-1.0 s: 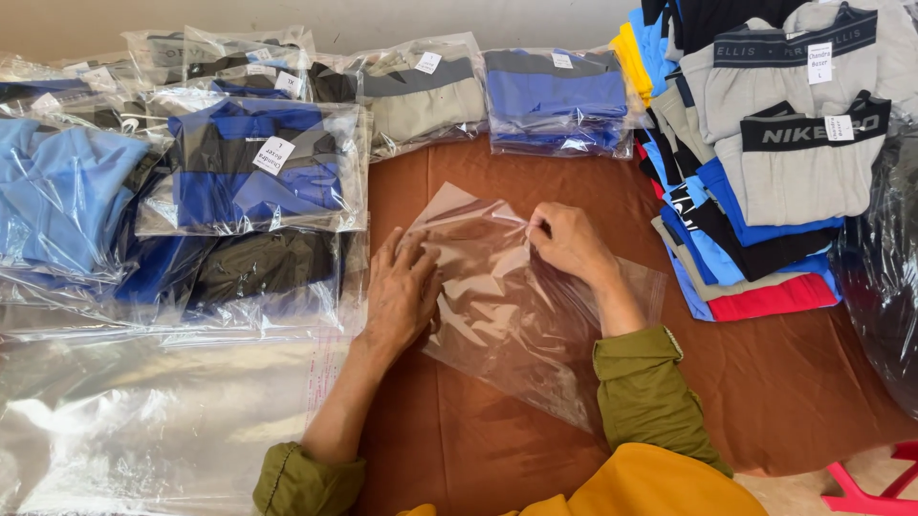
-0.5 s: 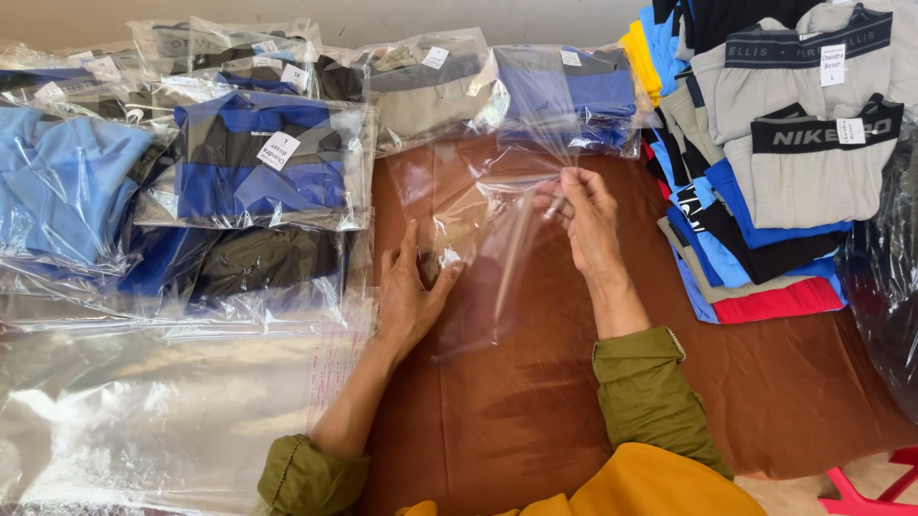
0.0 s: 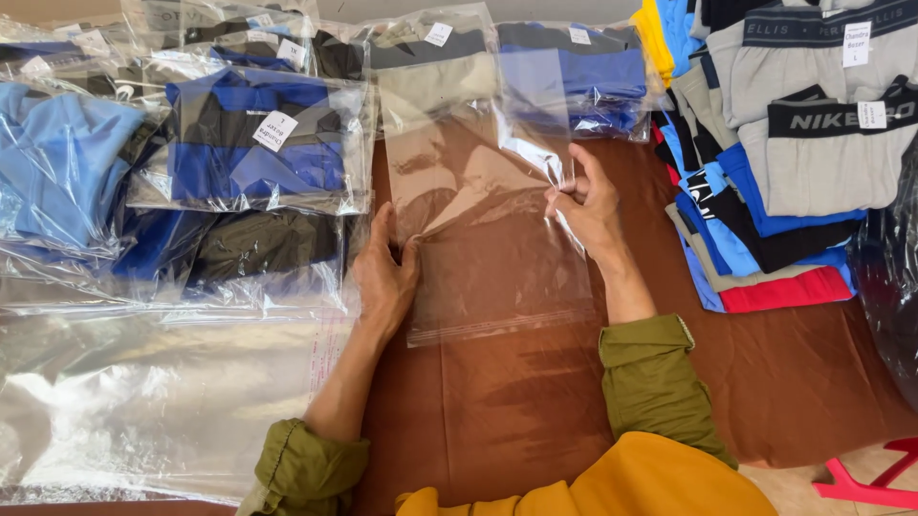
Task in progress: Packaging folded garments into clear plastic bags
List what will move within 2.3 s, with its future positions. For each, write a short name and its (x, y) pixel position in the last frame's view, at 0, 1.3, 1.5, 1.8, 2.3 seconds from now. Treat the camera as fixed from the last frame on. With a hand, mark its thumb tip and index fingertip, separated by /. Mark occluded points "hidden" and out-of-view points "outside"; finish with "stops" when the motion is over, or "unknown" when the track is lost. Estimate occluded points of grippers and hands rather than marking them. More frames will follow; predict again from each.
clear plastic bag: (485, 222) (464, 212) (461, 212) (459, 202) (452, 215)
left hand: (414, 241)/(388, 204) (505, 302)/(501, 299) (527, 325)/(499, 282) (481, 267)/(487, 269) (438, 225)/(458, 235)
right hand: (554, 200)/(572, 149) (545, 194)/(553, 158) (534, 199)/(543, 158) (534, 188)/(536, 162) (523, 191)/(517, 180)

